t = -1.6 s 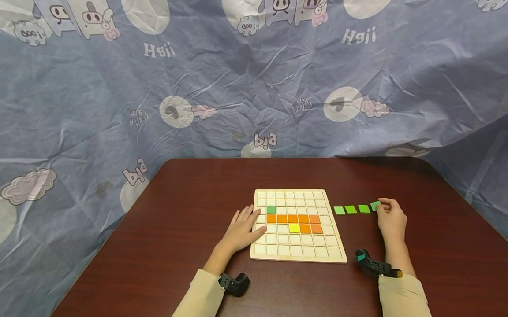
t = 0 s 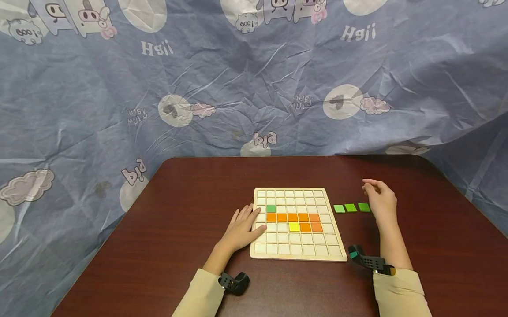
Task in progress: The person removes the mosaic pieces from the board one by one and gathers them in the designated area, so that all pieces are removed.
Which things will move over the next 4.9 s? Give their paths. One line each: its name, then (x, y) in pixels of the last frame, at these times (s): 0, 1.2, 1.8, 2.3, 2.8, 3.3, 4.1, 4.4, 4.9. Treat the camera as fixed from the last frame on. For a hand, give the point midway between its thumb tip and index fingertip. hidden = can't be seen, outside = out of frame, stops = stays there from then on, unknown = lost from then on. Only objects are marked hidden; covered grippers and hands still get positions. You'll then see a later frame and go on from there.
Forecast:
right hand: (373, 181) (286, 199) (280, 208) (279, 210) stops

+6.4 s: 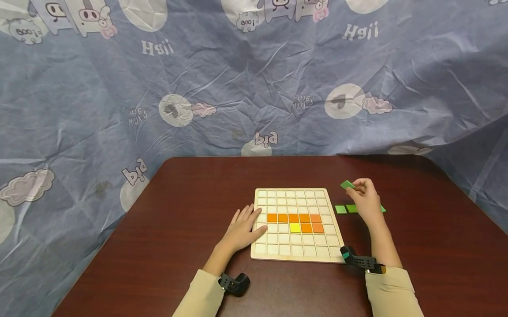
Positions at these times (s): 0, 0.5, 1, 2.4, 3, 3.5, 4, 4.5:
green square tile: (348, 186) (370, 189) (392, 196) (393, 206) stops
right hand: (356, 186) (379, 189) (403, 195) (404, 204) (406, 205) (407, 194) (381, 186) (350, 197)

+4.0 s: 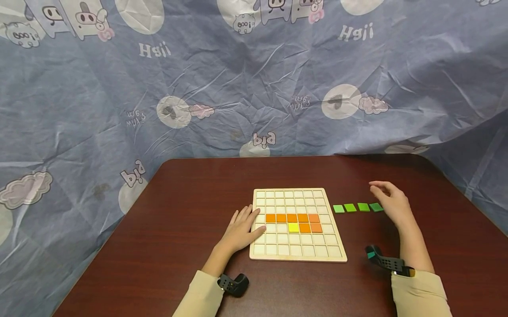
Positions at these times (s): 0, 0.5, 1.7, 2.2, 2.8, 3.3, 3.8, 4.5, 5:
light orange square tile: (314, 217) (314, 217) (314, 217) (314, 218) (314, 218) (314, 217) (317, 215) (338, 209) (352, 214)
right hand: (378, 185) (348, 196) (322, 218) (321, 217) (322, 217) (320, 217) (325, 214) (346, 208) (357, 212)

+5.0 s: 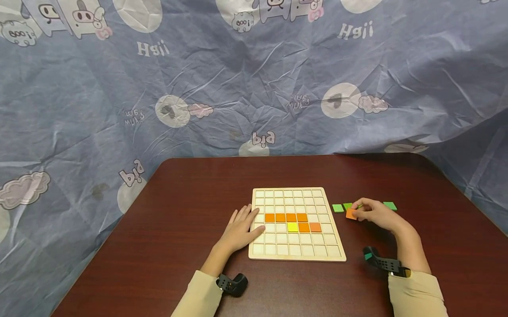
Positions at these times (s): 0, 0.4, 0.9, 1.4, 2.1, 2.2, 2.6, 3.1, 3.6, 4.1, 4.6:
right hand: (356, 212) (349, 218) (349, 219) (346, 211) (316, 214) (314, 215) (311, 216) stops

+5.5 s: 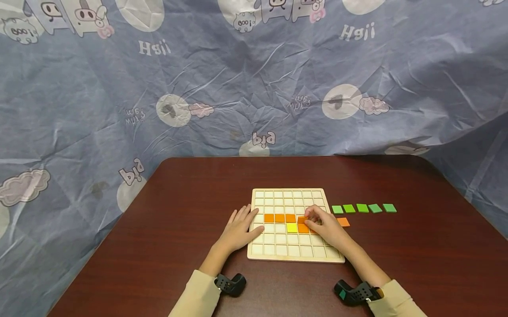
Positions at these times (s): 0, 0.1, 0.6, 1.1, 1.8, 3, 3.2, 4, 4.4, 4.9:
orange square tile: (302, 220) (303, 221) (309, 217) (350, 213) (358, 220) stops
right hand: (310, 221) (310, 221) (317, 217) (356, 210) (360, 218) stops

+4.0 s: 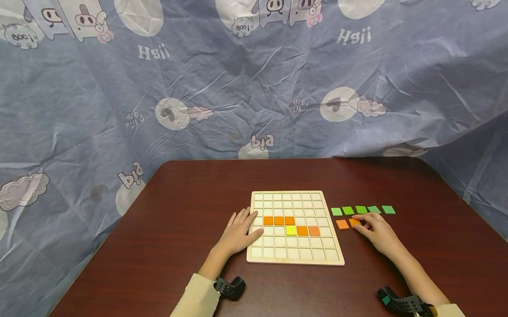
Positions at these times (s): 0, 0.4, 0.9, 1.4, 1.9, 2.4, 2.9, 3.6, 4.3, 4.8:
right hand: (358, 222) (358, 221) (360, 218) (364, 213) (350, 212) (314, 216) (295, 214) (295, 219) stops

